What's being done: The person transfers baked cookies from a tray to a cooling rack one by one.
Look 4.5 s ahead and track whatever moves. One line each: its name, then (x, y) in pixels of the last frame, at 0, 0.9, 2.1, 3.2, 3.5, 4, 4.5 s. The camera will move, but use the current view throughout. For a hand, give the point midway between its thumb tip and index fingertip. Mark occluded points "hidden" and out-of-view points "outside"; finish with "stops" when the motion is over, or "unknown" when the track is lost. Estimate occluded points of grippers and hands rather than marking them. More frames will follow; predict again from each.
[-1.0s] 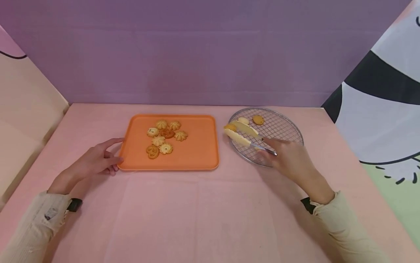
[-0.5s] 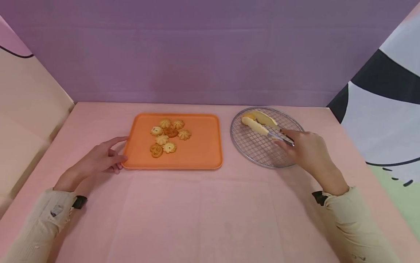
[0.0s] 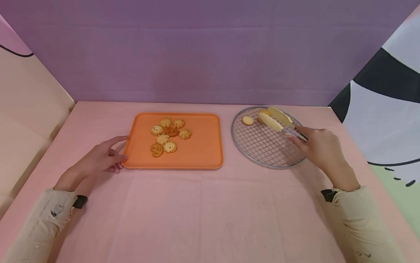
metal tongs with cream tips: (282, 124) (296, 126) (294, 124) (246, 140) (236, 141) (218, 141) (208, 140)
golden star-shaped cookie: (265, 113) (281, 116) hidden (279, 121) stops
right hand: (297, 134) (310, 134) (305, 132) (264, 147) (253, 148) (235, 147) (225, 142)

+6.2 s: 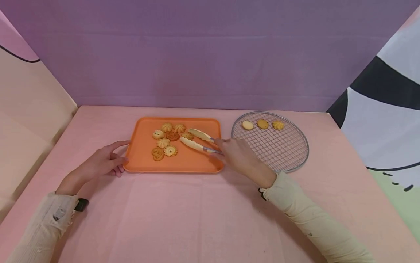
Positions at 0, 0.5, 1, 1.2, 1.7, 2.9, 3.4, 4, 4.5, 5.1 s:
metal tongs with cream tips: (204, 143) (205, 144) (208, 144) (212, 144) (219, 145) (238, 146) (245, 146) (238, 150) (235, 149) (231, 148)
browned swirl cookie: (186, 137) (187, 137) (190, 137) (193, 137) (200, 138) (218, 136) (218, 143) stops
right hand: (221, 150) (221, 148) (226, 148) (229, 149) (236, 153) (255, 155) (261, 156) (254, 157) (252, 156) (250, 156)

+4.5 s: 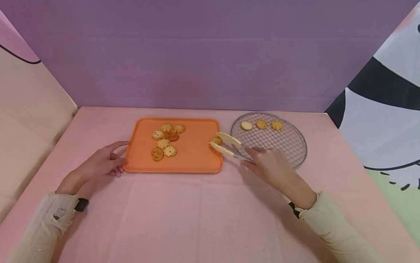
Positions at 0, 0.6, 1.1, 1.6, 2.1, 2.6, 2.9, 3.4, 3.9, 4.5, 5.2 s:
metal tongs with cream tips: (234, 149) (229, 148) (242, 144) (256, 140) (260, 141) (261, 141) (262, 141) (252, 144) (231, 149) (211, 154) (198, 156)
browned swirl cookie: (216, 142) (215, 142) (225, 136) (239, 132) (245, 133) stops
right hand: (251, 156) (248, 156) (258, 151) (270, 148) (274, 149) (275, 150) (275, 149) (267, 153) (248, 158) (230, 160) (216, 160)

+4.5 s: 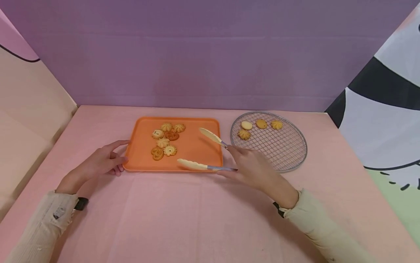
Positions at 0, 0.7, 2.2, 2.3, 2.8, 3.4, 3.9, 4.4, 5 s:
metal tongs with cream tips: (211, 154) (197, 156) (187, 155) (186, 155) (188, 155) (191, 154) (198, 156) (203, 158) (217, 155)
pale flower cookie with dark specks: (170, 150) (170, 150) (170, 150) (171, 150) (171, 149) (175, 149) (181, 151) (184, 152) (197, 147)
right hand: (230, 159) (216, 159) (207, 162) (207, 162) (207, 162) (212, 160) (217, 163) (222, 165) (236, 164)

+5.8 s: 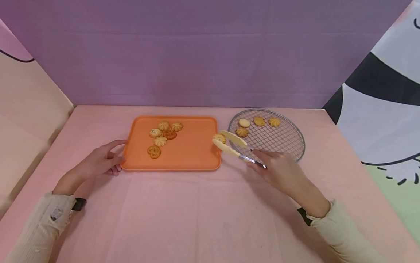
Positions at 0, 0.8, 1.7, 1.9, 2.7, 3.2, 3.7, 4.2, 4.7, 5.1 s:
metal tongs with cream tips: (240, 149) (271, 146) (280, 142) (279, 142) (274, 142) (260, 144) (239, 147) (223, 152) (206, 155) (192, 158)
pale flower cookie with dark specks: (219, 139) (252, 133) (263, 130) (262, 131) (261, 135) stops
right hand: (258, 160) (287, 157) (295, 155) (294, 156) (290, 154) (275, 156) (256, 157) (242, 160) (225, 161) (211, 163)

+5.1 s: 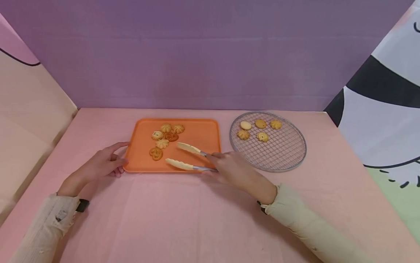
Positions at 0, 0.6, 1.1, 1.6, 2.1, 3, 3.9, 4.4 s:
metal tongs with cream tips: (194, 159) (183, 160) (177, 159) (175, 159) (172, 159) (176, 156) (201, 158) (214, 158)
golden pretzel-shaped cookie: (156, 153) (156, 153) (156, 153) (156, 153) (155, 153) (159, 151) (184, 152) (195, 150)
right hand: (213, 164) (203, 166) (197, 164) (195, 166) (192, 164) (194, 161) (219, 165) (232, 165)

